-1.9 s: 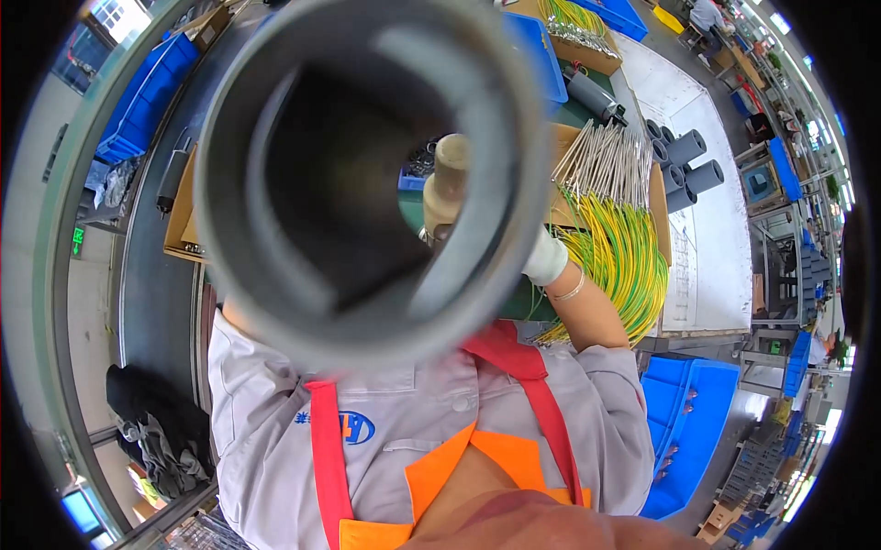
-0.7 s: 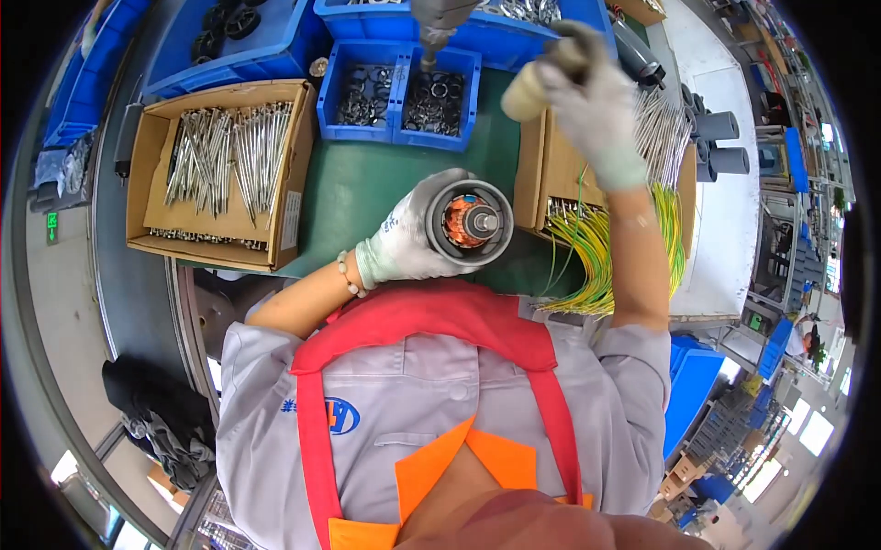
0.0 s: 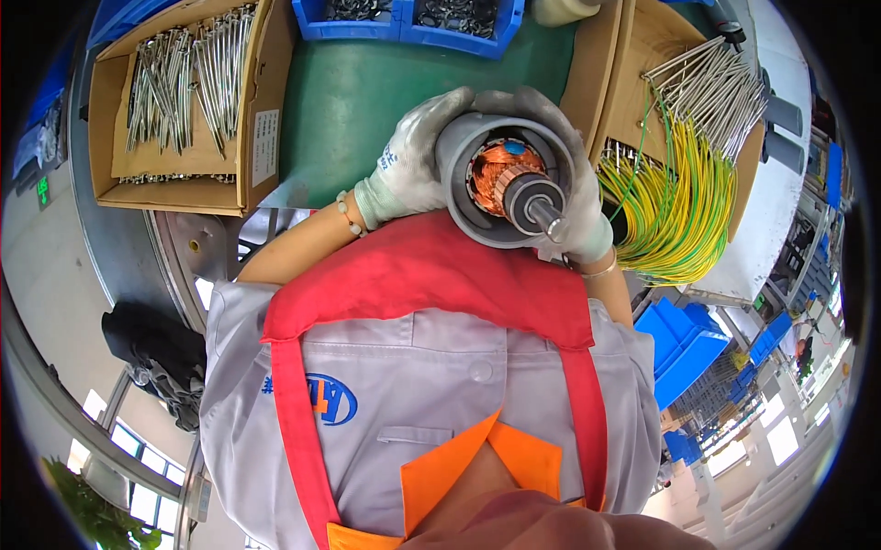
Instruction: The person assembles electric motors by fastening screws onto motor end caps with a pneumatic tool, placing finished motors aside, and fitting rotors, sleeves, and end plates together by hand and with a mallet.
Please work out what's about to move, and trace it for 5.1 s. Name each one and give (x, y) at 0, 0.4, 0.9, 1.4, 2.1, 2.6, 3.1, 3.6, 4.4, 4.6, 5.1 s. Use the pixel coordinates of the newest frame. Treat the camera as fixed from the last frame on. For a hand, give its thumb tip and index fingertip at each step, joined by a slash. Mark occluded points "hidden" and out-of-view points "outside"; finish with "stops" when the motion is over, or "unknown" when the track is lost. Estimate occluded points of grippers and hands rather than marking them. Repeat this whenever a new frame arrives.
gray cylindrical motor sleeve: (502, 179) (511, 178) (503, 171) (489, 165) (489, 165) (489, 165) (489, 165) (488, 184) (496, 210) (507, 206) (472, 180)
copper-wound rotor: (509, 180) (523, 186) (519, 176) (514, 188) (514, 188) (514, 188) (514, 188) (510, 186) (531, 188) (557, 191) (548, 173)
black motor end cap: hidden hidden hidden hidden hidden hidden (713, 221) (623, 189) (520, 213) (529, 215) (520, 183)
right hand: (480, 235)/(517, 95) (479, 222)/(530, 111) (474, 15)/(464, 1) (463, 15)/(461, 12) (593, 206)/(564, 181) (582, 273)/(582, 267) (607, 254)/(762, 140) (568, 213)/(681, 131) (484, 223)/(533, 131) (487, 225)/(555, 135) (476, 235)/(548, 113)

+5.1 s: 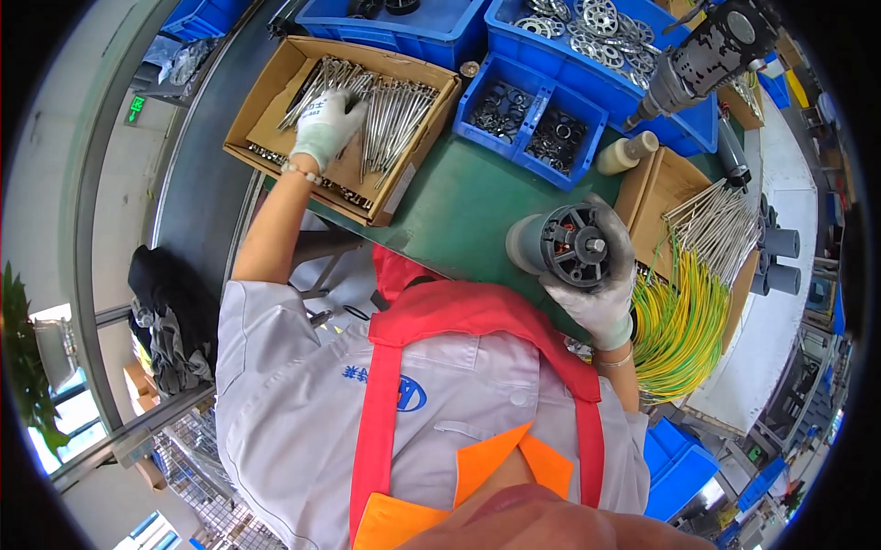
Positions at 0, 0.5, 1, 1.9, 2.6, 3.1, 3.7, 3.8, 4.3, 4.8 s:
gray cylindrical motor sleeve: (548, 245) (571, 248) (571, 248) (571, 246) (559, 255) (555, 260) (561, 251) (567, 248) (568, 247) (573, 239)
black motor end cap: (577, 246) (573, 245) (573, 245) (581, 245) (586, 260) (585, 263) (583, 255) (584, 251) (583, 249) (583, 239)
long steel screw: hidden hidden (501, 76) (594, 214) (603, 227) (604, 229) (598, 222) (595, 219) (593, 219) (592, 208)
long screw with yellow-green wire: hidden hidden hidden (633, 309) (587, 258) (583, 297) (579, 287) (578, 283) (583, 280) (580, 270)
black pneumatic screwdriver: (709, 58) (709, 58) (709, 58) (709, 58) (709, 58) (709, 58) (709, 58) (709, 58) (618, 9) (764, 166)
left hand: (373, 106)/(364, 103) (301, 106)/(316, 107) (546, 140)/(572, 138) (557, 293)/(604, 191) (557, 296)/(604, 211) (554, 298)/(600, 204) (558, 298)/(597, 205) (562, 302)/(596, 200) (591, 296)/(592, 204) (590, 292)/(591, 196)
right hand: (539, 285)/(598, 212) (752, 276)/(759, 247) (673, 197)/(681, 207) (685, 369)/(694, 332) (603, 304)/(606, 239) (586, 320)/(593, 289) (569, 323)/(590, 284) (582, 318)/(589, 281) (601, 25)/outside (647, 169)/(684, 81)

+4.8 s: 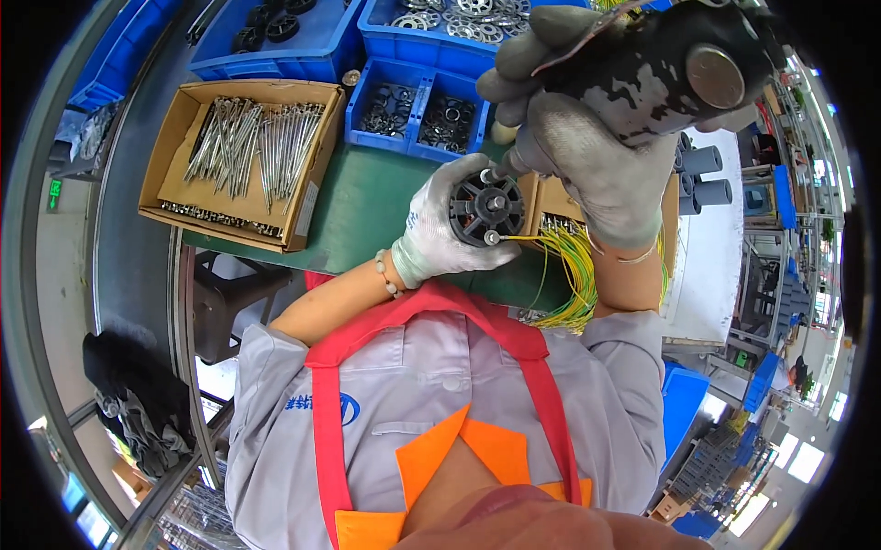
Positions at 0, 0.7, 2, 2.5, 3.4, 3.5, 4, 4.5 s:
gray cylindrical motor sleeve: (479, 210) (483, 211) (475, 191) (471, 181) (471, 216) (468, 213) (484, 242) (484, 242)
black motor end cap: (489, 208) (490, 208) (491, 130) (478, 122) (481, 206) (478, 201) (500, 215) (500, 215)
long steel screw: (489, 176) (493, 175) hidden hidden (484, 176) (479, 171) (506, 186) (506, 186)
long screw with yellow-green wire: (493, 238) (494, 238) (519, 150) (498, 132) (483, 236) (479, 231) (503, 250) (503, 250)
black pneumatic screwdriver: (647, 80) (630, 94) (634, 10) outside (566, 1) (572, 3) (598, 16) (593, 10)
left hand: (511, 255)/(484, 165) (512, 254)/(483, 161) (506, 159)/(484, 109) (489, 137)/(473, 95) (492, 241)/(479, 156) (489, 248)/(475, 158) (570, 36)/(545, 11) (590, 48)/(551, 10)
right hand: (510, 113)/(533, 23) (523, 120)/(526, 40) (593, 21)/outside (591, 1)/outside (529, 21)/outside (529, 26)/outside (526, 50)/(558, 23) (514, 60)/(570, 20)

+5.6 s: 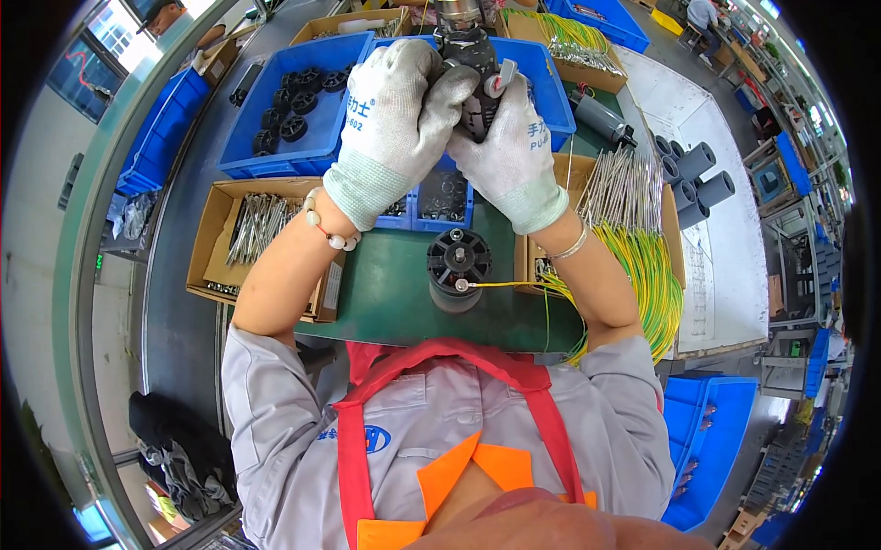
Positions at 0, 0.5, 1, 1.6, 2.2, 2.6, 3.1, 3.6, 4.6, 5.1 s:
gray cylindrical motor sleeve: (456, 283) (455, 264) (452, 221) (451, 223) (449, 223) (457, 253) (457, 262) (460, 266) stops
black motor end cap: (458, 258) (459, 256) (446, 162) hidden hidden (469, 237) (467, 256) (471, 262) (468, 261) (462, 258)
long steel screw: (457, 235) (456, 230) hidden hidden hidden (466, 216) (462, 231) stops
long screw with yellow-green wire: (463, 285) (463, 280) (478, 165) hidden hidden (473, 259) (467, 280) stops
black pneumatic screwdriver: (472, 71) (497, 127) (497, 127) (497, 127) (497, 127) (497, 127) (537, 101) (526, 113) (531, 117) (458, 84)
left hand: (469, 84)/(437, 88) (472, 296)/(439, 206) (464, 160)/(462, 160) (467, 157)/(463, 153) (465, 160)/(462, 158) (493, 270)/(465, 205) (496, 297)/(462, 220) (496, 304)/(462, 223) (492, 303)/(460, 227) (489, 291)/(456, 220)
right hand: (444, 122)/(484, 80) (511, 150)/(556, 76) (460, 260)/(480, 222) (444, 263)/(466, 223) (448, 264)/(475, 213) (456, 105)/(467, 53) (433, 150)/(452, 83) (434, 171)/(442, 92) (447, 175)/(426, 154) (435, 124)/(490, 40)

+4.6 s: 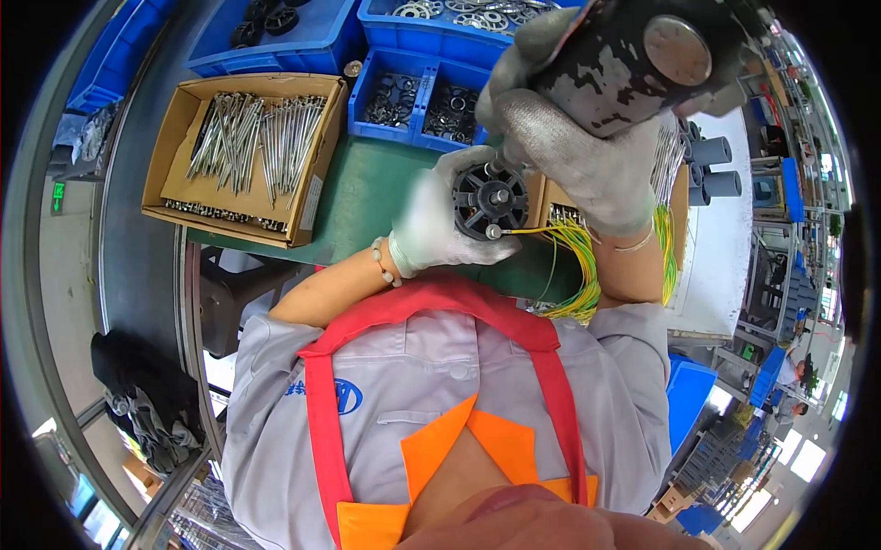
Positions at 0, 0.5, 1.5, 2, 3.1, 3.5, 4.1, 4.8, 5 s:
gray cylindrical motor sleeve: (482, 206) (477, 209) (478, 202) (476, 207) (481, 207) (475, 205) (473, 146) (161, 291) (124, 283)
black motor end cap: (490, 201) (487, 197) (489, 193) (491, 198) (485, 202) (479, 200) (466, 62) (112, 279) (93, 289)
long screw with yellow-green wire: (494, 231) (500, 233) (495, 229) (496, 234) (496, 232) (495, 233) (479, 43) (94, 313) (83, 292)
black pneumatic screwdriver: (626, 66) outside (625, 284) (583, 304) (603, 76) (595, 79) (454, 62) (124, 172) (124, 172)
left hand: (507, 252)/(485, 157) (504, 237)/(480, 147) (515, 239)/(488, 143) (518, 244)/(493, 151) (506, 247)/(477, 156) (493, 246)/(465, 156) (468, 85)/(473, 77) (188, 230)/(147, 209) (133, 245)/(107, 262)
right hand: (502, 97)/(488, 65) (556, 35)/outside (553, 220)/(588, 60) (535, 228)/(566, 105) (523, 94)/(522, 40) (539, 92)/(544, 11) (477, 216)/(457, 204) (505, 153)/(494, 120) (542, 145)/(531, 84)

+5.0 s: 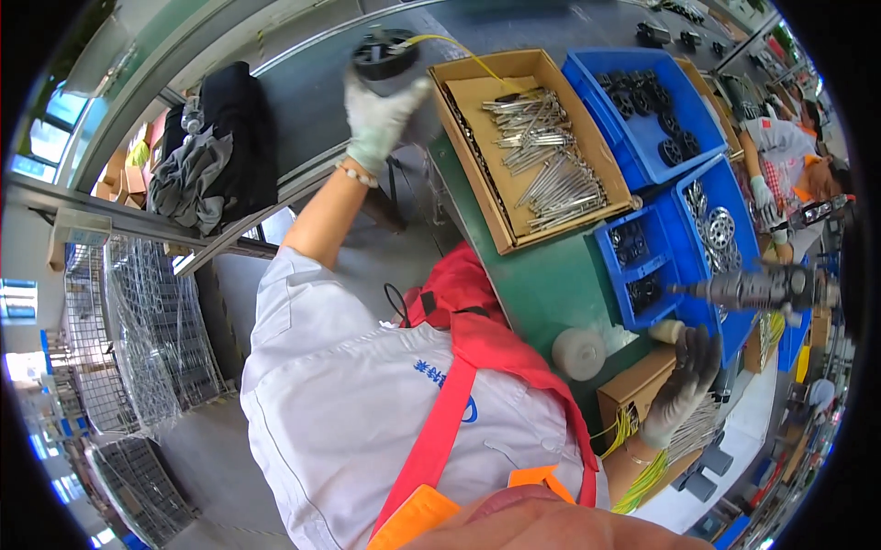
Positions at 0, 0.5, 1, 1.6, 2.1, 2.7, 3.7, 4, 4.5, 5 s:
gray cylindrical motor sleeve: (402, 94) (330, 102) (334, 83) (382, 85) (382, 85) (382, 85) (382, 85) (382, 85) hidden hidden
black motor end cap: (385, 55) (295, 114) (316, 106) (349, 96) (349, 96) (349, 96) (349, 96) (349, 96) hidden hidden
long screw with yellow-green wire: (402, 47) (291, 103) (316, 87) (354, 65) (354, 65) hidden hidden hidden hidden hidden
silver end plate: hidden hidden hidden hidden hidden (597, 355) (591, 365) (591, 365) (589, 346) (577, 338)
left hand: (428, 85)/(379, 56) (320, 103)/(320, 108) (337, 83)/(308, 68) (616, 229)/(628, 221) (618, 248)/(619, 243) (635, 228)/(638, 219) (603, 311)/(609, 308) (620, 281)/(636, 268) (566, 351)/(607, 341) (561, 359)/(596, 329)
right hand: (695, 368)/(712, 332) (713, 351)/(731, 326) (738, 336)/(738, 332) (695, 261)/(701, 252) (735, 317)/(740, 314) (599, 366)/(610, 353) (587, 433)/(598, 426) (595, 444)/(605, 438) (603, 546)/(613, 545) outside

